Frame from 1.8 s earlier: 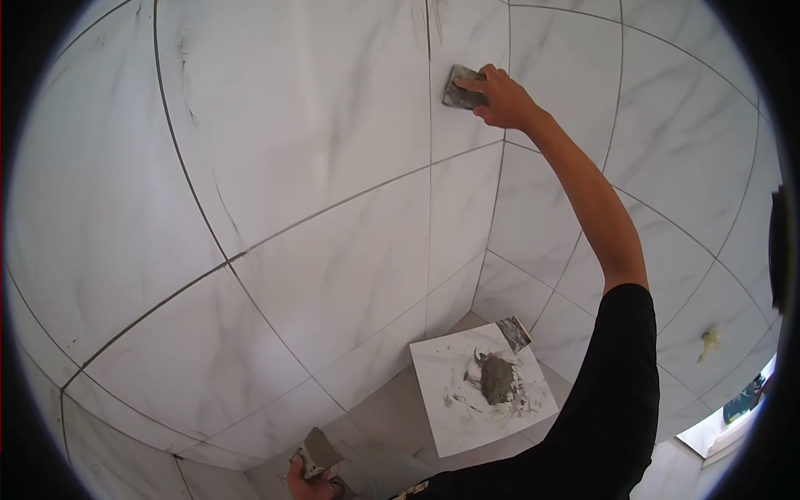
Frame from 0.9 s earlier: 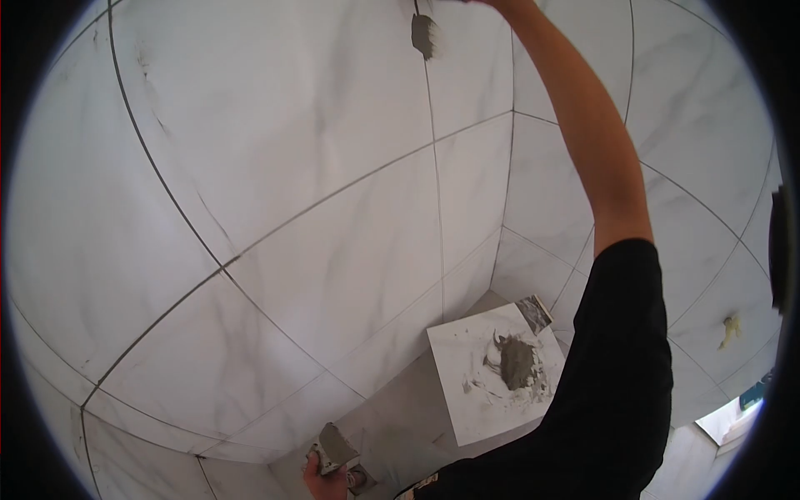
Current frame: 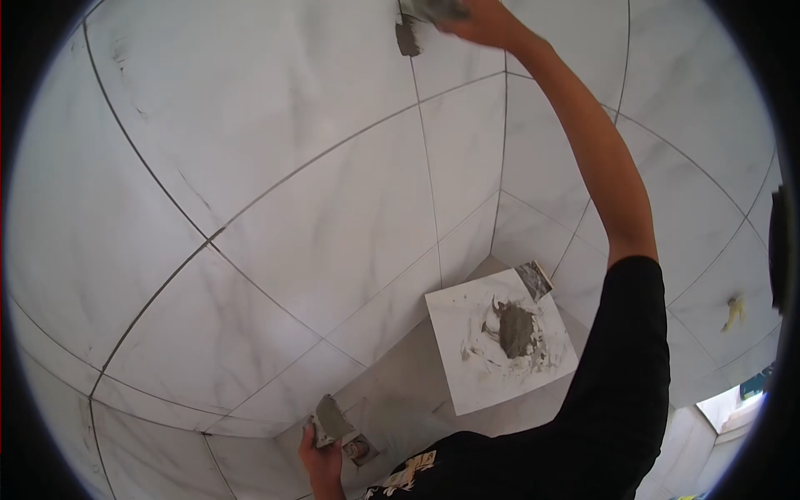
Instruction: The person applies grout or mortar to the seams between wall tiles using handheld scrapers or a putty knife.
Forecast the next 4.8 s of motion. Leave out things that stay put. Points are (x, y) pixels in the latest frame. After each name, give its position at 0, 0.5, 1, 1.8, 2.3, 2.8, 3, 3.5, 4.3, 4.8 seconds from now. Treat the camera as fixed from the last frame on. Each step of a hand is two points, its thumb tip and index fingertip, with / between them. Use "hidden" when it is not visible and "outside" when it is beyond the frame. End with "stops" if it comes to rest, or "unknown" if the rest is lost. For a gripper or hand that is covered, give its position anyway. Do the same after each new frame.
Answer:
grout-covered scraper: (438, 9) (444, 97) (450, 58) (437, 104) (440, 110) (401, 126) (389, 172) (330, 164) (386, 139) (322, 174)
grout-covered scraper: (329, 421) (324, 429) (330, 426) (329, 429) (325, 438) (319, 449) (319, 455) (310, 469) (297, 483) (303, 486)
left hand: (304, 428)/(313, 415) (304, 434)/(312, 424) (308, 428)/(314, 418) (306, 430)/(314, 420) (305, 440)/(313, 431) (301, 452)/(307, 441) (301, 460)/(307, 448) (291, 475)/(297, 463) (282, 491)/(283, 480) (287, 493)/(289, 482)
right hand: (446, 24)/outside (460, 114)/(436, 81) (457, 74)/(447, 40) (432, 133)/(441, 96) (433, 100)/(432, 107) (389, 157)/(405, 115) (384, 194)/(397, 157) (318, 170)/(346, 147) (367, 131)/(383, 136) (314, 215)/(329, 159)

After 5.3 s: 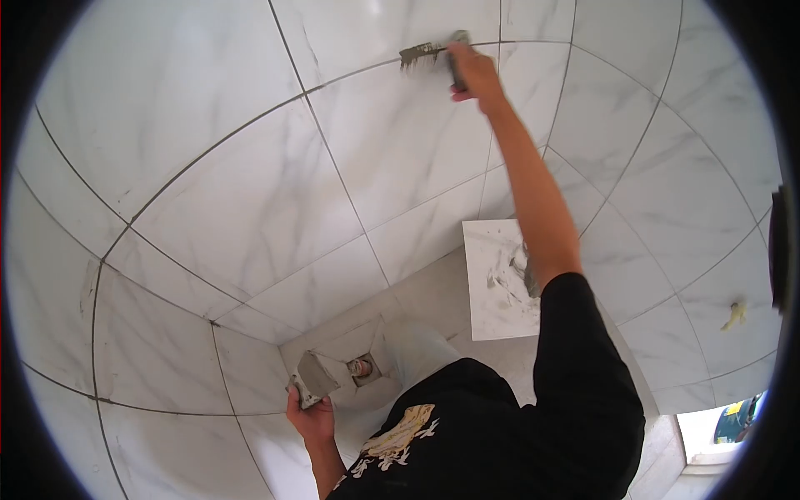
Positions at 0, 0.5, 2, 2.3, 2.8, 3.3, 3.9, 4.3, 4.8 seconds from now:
grout-covered scraper: (459, 60) (367, 85) (383, 77) (253, 171) (288, 331) (338, 306) (496, 148) (542, 53) (542, 58)
grout-covered scraper: (312, 379) (318, 357) (301, 395) (304, 390) (290, 353) (266, 326) (328, 281) (327, 316) (334, 288)
left hand: (291, 385)/(295, 374) (294, 365)/(300, 353) (283, 405)/(286, 395) (286, 400)/(288, 389) (269, 368)/(276, 353) (242, 337)/(254, 322) (301, 286)/(311, 276) (306, 320)/(312, 312) (314, 290)/(320, 283)
right hand: (446, 48)/(453, 56) (353, 116)/(375, 73) (361, 78)/(395, 75) (251, 188)/(273, 154) (318, 345)/(281, 314) (361, 326)/(329, 292) (505, 159)/(485, 143) (529, 65)/(549, 49) (536, 53)/(543, 58)

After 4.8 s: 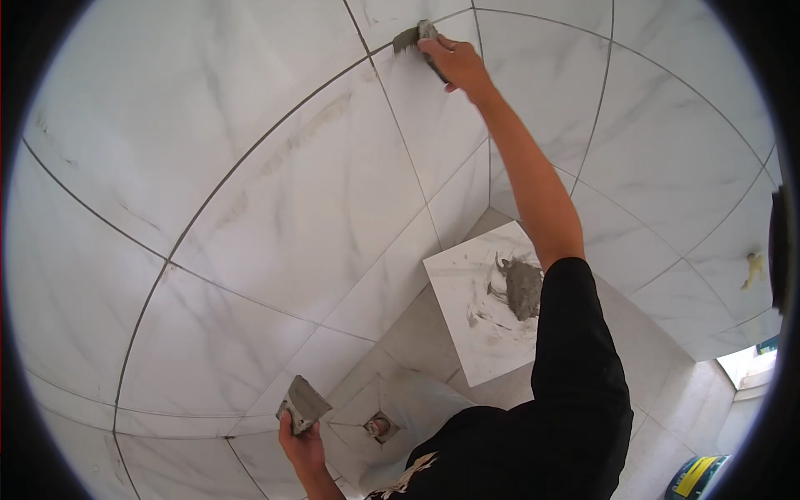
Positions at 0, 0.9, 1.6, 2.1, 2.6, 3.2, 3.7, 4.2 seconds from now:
grout-covered scraper: (432, 49) (464, 25) (463, 27) (475, 17) (481, 20) (486, 24) (463, 24) (472, 12)
grout-covered scraper: (302, 405) (312, 391) (312, 408) (316, 408) (315, 399) (313, 398) (321, 396) (323, 405)
left hand: (284, 415)/(289, 404) (292, 399)/(298, 390) (309, 411)/(306, 404) (297, 415)/(304, 404) (296, 407)/(302, 397) (293, 406)/(300, 396) (300, 406)/(307, 396) (313, 410)/(315, 400)
right hand: (418, 47)/(437, 47) (456, 23)/(460, 28) (461, 40)/(474, 21) (469, 1)/(473, 23) (478, 28)/(487, 14) (478, 21)/(482, 28) (460, 11)/(463, 27) outside/(467, 10)

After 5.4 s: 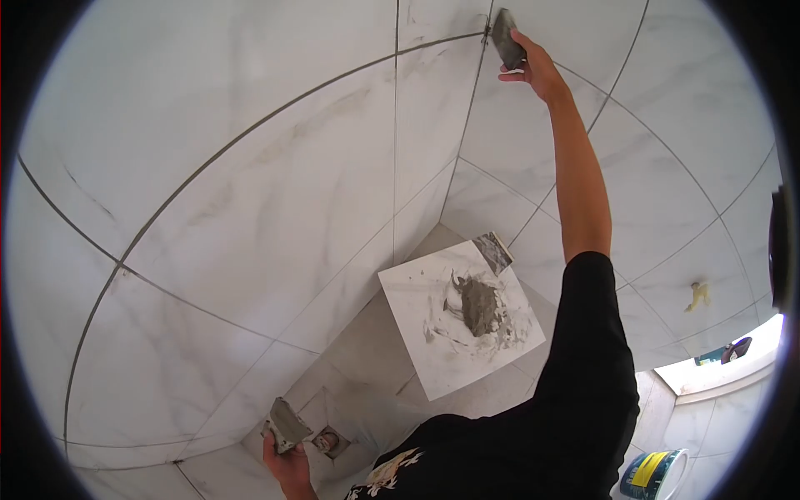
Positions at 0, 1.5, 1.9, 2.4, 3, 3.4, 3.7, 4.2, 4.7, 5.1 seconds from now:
grout-covered scraper: (506, 39) (482, 42) (501, 43) (486, 33) (504, 27) (482, 62) (480, 44) (492, 15) (493, 38) (466, 46)
grout-covered scraper: (286, 425) (291, 430) (290, 425) (289, 450) (310, 433) (306, 424) (299, 428) (302, 421) (293, 443) (293, 446)
left hand: (266, 435)/(272, 424) (273, 437)/(276, 425) (269, 435)/(274, 423) (273, 457)/(276, 446) (290, 442)/(295, 430) (285, 434)/(290, 422) (282, 437)/(285, 425) (283, 430)/(289, 419) (282, 451)/(283, 438) (274, 454)/(279, 441)
right hand: (508, 35)/(499, 43) (479, 53)/(488, 40) (506, 37)/(497, 45) (489, 18)/(481, 32) (504, 39)/(509, 25) (481, 71)/(489, 55) (473, 60)/(490, 43) (492, 11)/(487, 23) (499, 22)/(495, 36) (468, 26)/(463, 42)

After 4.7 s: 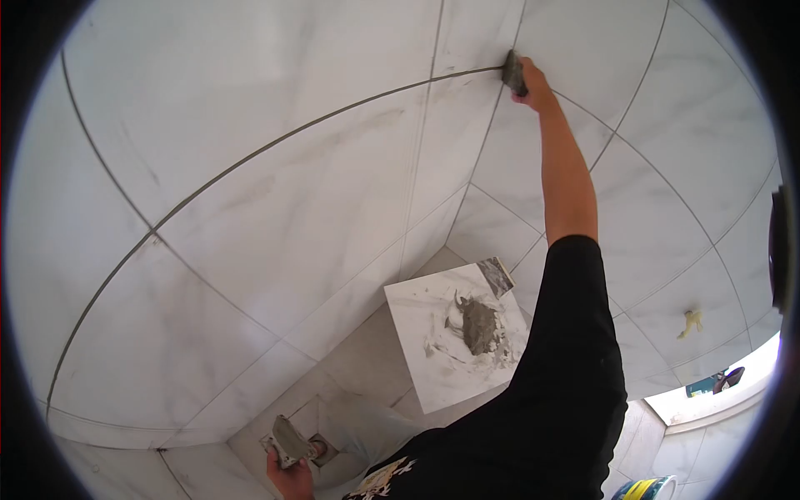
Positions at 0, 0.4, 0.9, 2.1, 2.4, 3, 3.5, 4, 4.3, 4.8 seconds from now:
grout-covered scraper: (514, 72) (491, 80) (479, 108) (430, 175) (401, 146) (422, 208) (436, 160) (420, 232) (411, 190) (419, 204)
grout-covered scraper: (288, 442) (287, 445) (327, 440) (309, 441) (316, 455) (309, 448) (315, 455) (305, 453) stops
left hand: (276, 449)/(278, 437) (268, 451)/(274, 438) (302, 445)/(311, 431) (287, 447)/(294, 432) (295, 462)/(300, 447) (289, 455)/(294, 441) (294, 463)/(299, 448) stops
right hand: (521, 58)/(515, 71) (495, 61)/(488, 76) (477, 96)/(465, 114) (430, 188)/(441, 157) (390, 164)/(417, 156) (422, 222)/(433, 190) (422, 178)/(440, 151) (420, 247)/(428, 215) (404, 199)/(419, 196) (414, 234)/(421, 198)

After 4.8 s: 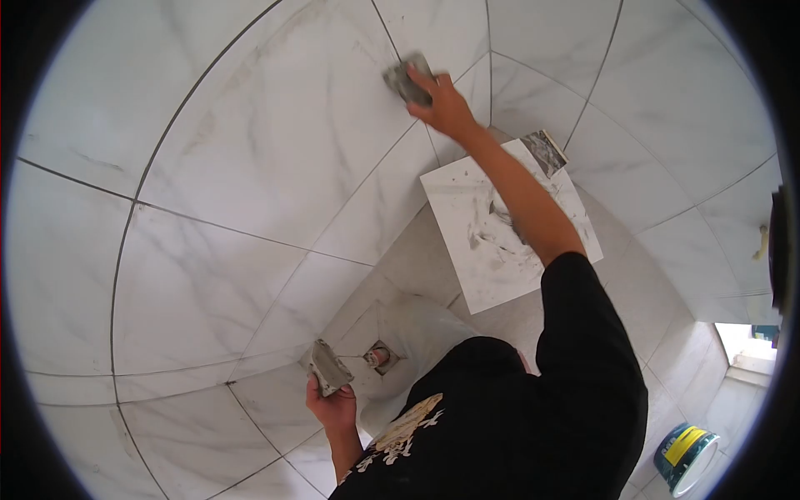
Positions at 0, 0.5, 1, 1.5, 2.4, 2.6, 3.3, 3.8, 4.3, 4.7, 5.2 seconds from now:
grout-covered scraper: (410, 80) (374, 85) (383, 13) (433, 113) (427, 125) (428, 92) (403, 72) (430, 113) (427, 113) (431, 92) (434, 145)
grout-covered scraper: (328, 369) (323, 368) (328, 366) (324, 360) (328, 376) (322, 376) (325, 377) (322, 381) (324, 386) (320, 384) (320, 391)
left hand: (313, 376)/(318, 359) (307, 375)/(312, 360) (311, 374)/(318, 359) (305, 364)/(311, 348) (310, 384)/(316, 370) (305, 384)/(312, 368) (309, 384)/(315, 368) (305, 387)/(311, 371) (307, 392)/(311, 376) (303, 390)/(307, 375) (303, 399)/(307, 385)
right hand: (414, 113)/(411, 74) (358, 91)/(391, 79) (391, 34)/outside (427, 122)/(436, 105) (427, 140)/(428, 109) (416, 100)/(436, 95) (407, 96)/(405, 60) (417, 118)/(438, 114) (431, 94)/(422, 106) (432, 84)/(424, 97) (434, 135)/(424, 143)

